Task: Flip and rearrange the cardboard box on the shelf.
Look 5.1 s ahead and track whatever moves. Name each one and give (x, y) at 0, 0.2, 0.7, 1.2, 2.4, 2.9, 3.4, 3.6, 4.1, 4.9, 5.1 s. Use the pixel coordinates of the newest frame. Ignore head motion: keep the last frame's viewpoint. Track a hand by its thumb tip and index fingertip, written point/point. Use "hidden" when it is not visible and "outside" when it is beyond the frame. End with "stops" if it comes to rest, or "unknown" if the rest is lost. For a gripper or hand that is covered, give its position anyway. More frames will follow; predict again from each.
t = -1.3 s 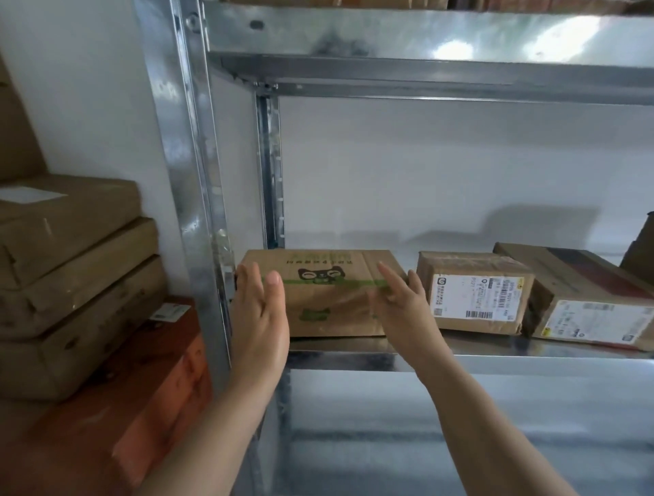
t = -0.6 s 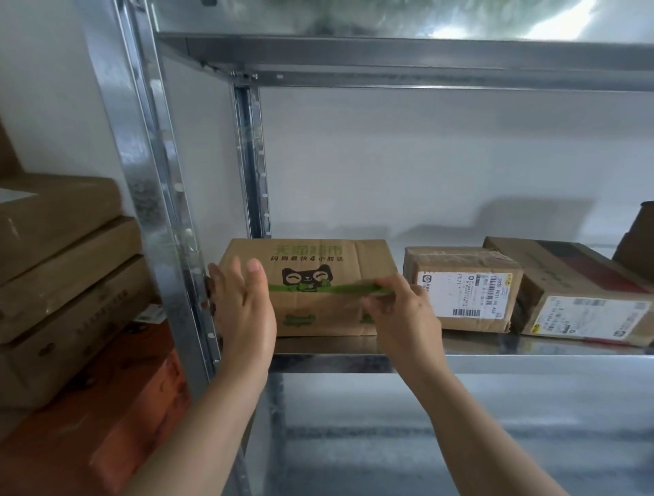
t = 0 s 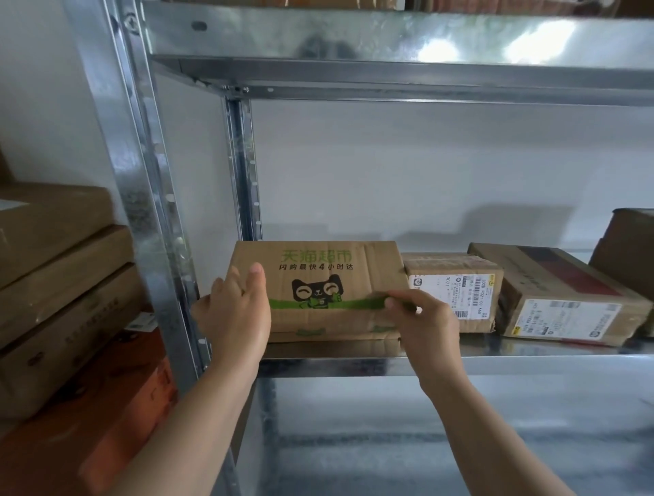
cardboard box with green cat logo: (317, 289) (317, 285) (311, 269) (319, 265) (308, 279) (274, 267) (341, 268) (364, 263) (393, 249) (302, 270) (295, 270)
left hand: (252, 257)/(248, 282) (231, 262)/(234, 279) (175, 264)/(191, 249) (170, 255)/(198, 232) (193, 253)/(205, 246) (240, 238)/(206, 206) (316, 256)/(290, 227) (311, 264)/(312, 230) (255, 264)/(249, 251) (179, 243)/(183, 242) (181, 244)/(185, 242)
right hand: (388, 301)/(380, 295) (397, 302)/(388, 293) (403, 307)/(399, 300) (441, 268)/(455, 236) (400, 280)/(418, 215) (307, 334)/(361, 203) (371, 335)/(400, 215) (409, 318)/(426, 210) (450, 337)/(495, 212) (384, 349)/(384, 281) (390, 343)/(380, 284)

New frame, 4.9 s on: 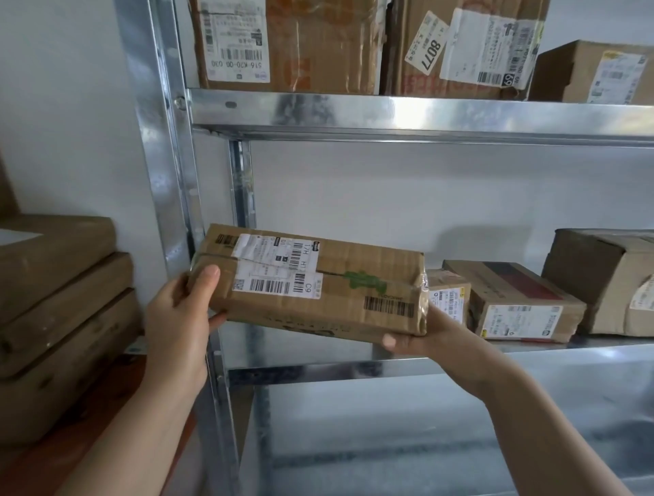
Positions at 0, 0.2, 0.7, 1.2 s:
cardboard box with green cat logo: (312, 284) (308, 284) (320, 295) (309, 310)
left hand: (212, 267)/(214, 265) (214, 267)/(217, 265) (241, 298)/(225, 274) (232, 333)/(225, 315)
right hand: (376, 344)/(373, 292) (381, 333)/(370, 295) (389, 342)/(392, 313) (376, 349)/(375, 328)

